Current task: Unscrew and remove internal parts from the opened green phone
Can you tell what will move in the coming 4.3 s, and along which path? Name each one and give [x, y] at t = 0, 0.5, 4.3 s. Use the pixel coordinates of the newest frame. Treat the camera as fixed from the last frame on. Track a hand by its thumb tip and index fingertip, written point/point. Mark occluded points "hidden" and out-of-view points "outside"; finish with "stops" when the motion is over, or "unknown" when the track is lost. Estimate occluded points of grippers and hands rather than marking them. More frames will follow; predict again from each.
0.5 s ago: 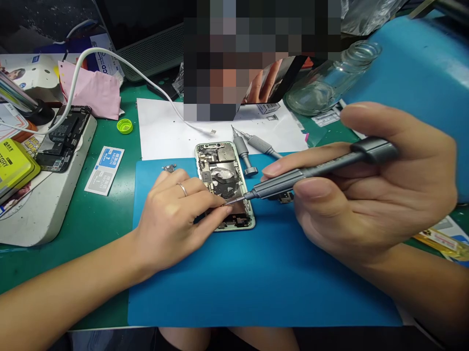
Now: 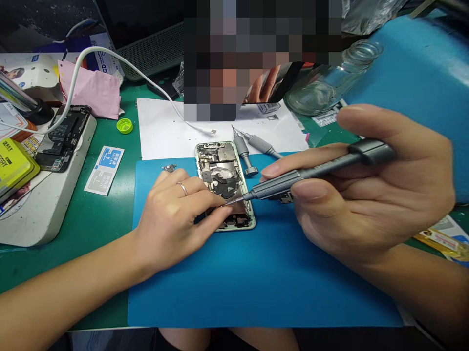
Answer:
dark gray precision screwdriver: [317, 172] [319, 171] [242, 210]
left hand: [228, 204]/[221, 208] [234, 206]/[221, 206] [236, 257]/[207, 256]
right hand: [281, 185]/[364, 123] [283, 186]/[368, 119] [240, 213]/[225, 214]

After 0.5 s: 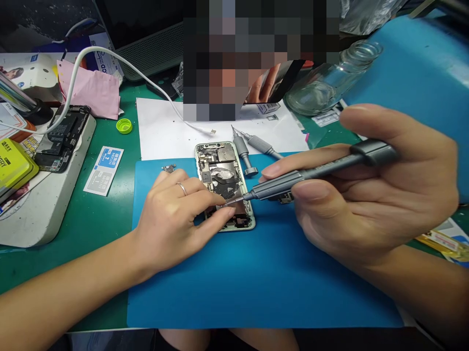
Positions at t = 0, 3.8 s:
dark gray precision screwdriver: [319, 172] [241, 211]
left hand: [233, 206]/[221, 206] [236, 258]/[207, 257]
right hand: [283, 186]/[368, 119] [240, 213]/[225, 215]

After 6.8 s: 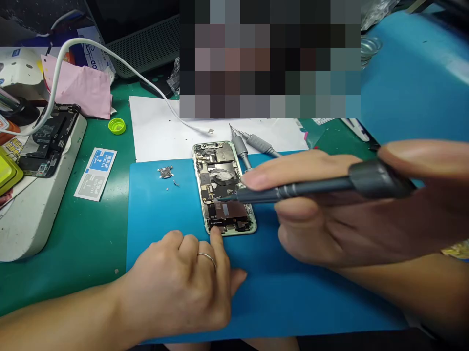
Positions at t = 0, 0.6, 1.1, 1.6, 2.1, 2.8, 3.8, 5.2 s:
dark gray precision screwdriver: hidden [289, 177] [253, 203] [254, 200] [293, 207] hidden hidden hidden
small silver metal plate component: [166, 173] [166, 173] [166, 173] [166, 173] [166, 173] [165, 175] [273, 171] [253, 180]
left hand: [242, 266]/[222, 233] [224, 258]/[226, 234] [244, 299]/[241, 275] [228, 254]/[216, 261] [158, 175]/[157, 158] [165, 179]/[160, 176] [280, 180]/[256, 149] [252, 175]/[252, 196]

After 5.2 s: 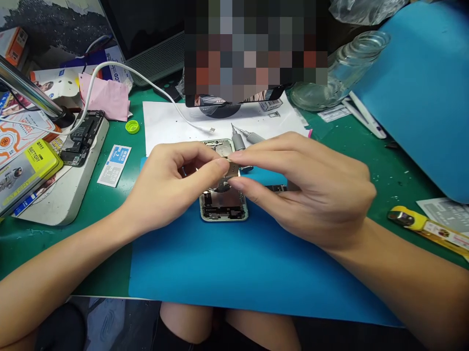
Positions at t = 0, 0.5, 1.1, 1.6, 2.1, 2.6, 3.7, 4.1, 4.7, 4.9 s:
small silver metal plate component: [232, 169] [228, 170] [227, 171] [211, 195] stops
left hand: [231, 164]/[230, 181] [231, 164]/[225, 182] [226, 158]/[222, 175] [199, 222]/[210, 216] [194, 223]/[205, 204] [195, 217]/[206, 200] [198, 219]/[209, 200] stops
right hand: [229, 178]/[228, 166] [231, 177]/[226, 170] [231, 177]/[225, 174] [218, 198]/[212, 195] [213, 201]/[209, 196] [216, 200]/[207, 196] [219, 196]/[212, 198] [217, 197]/[212, 199] stops

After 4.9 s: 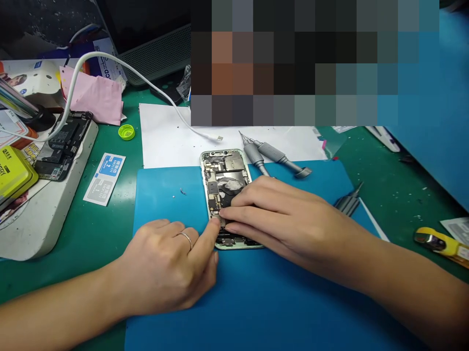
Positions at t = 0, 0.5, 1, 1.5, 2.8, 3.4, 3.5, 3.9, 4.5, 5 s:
dark gray precision screwdriver: [345, 201] [345, 201] [345, 201] [345, 201] hidden [238, 181] [234, 188] [227, 203] [230, 234] [210, 216]
left hand: [214, 250]/[220, 223] [216, 253]/[218, 223] [218, 254]/[219, 223] [217, 253]/[220, 224] [225, 265]/[219, 225] [223, 266]/[217, 225] [225, 269]/[217, 224] [226, 268]/[216, 223] [222, 262]/[215, 227] [234, 311]/[211, 293]

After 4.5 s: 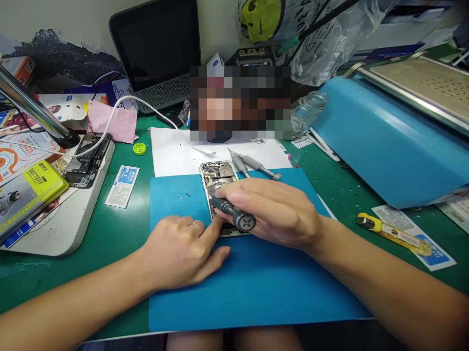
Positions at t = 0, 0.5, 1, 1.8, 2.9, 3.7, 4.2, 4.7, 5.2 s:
dark gray precision screwdriver: [232, 211] [216, 206] [214, 201] [259, 178] [260, 183] [261, 183] [278, 174] [286, 159] [280, 200]
left hand: [227, 245]/[218, 221] [238, 273]/[220, 268] [237, 306]/[218, 300] [214, 217]/[210, 199] [214, 214]/[215, 213] [214, 214]/[215, 213] [223, 223]/[215, 207] [208, 225]/[216, 223] [212, 245]/[226, 222]
right hand: [224, 213]/[235, 200] [207, 214]/[205, 208] [206, 208]/[207, 201] [243, 189]/[269, 137] [239, 194]/[270, 141] [240, 196]/[269, 144] [253, 189]/[305, 136] [272, 167]/[324, 104] [257, 205]/[254, 182]

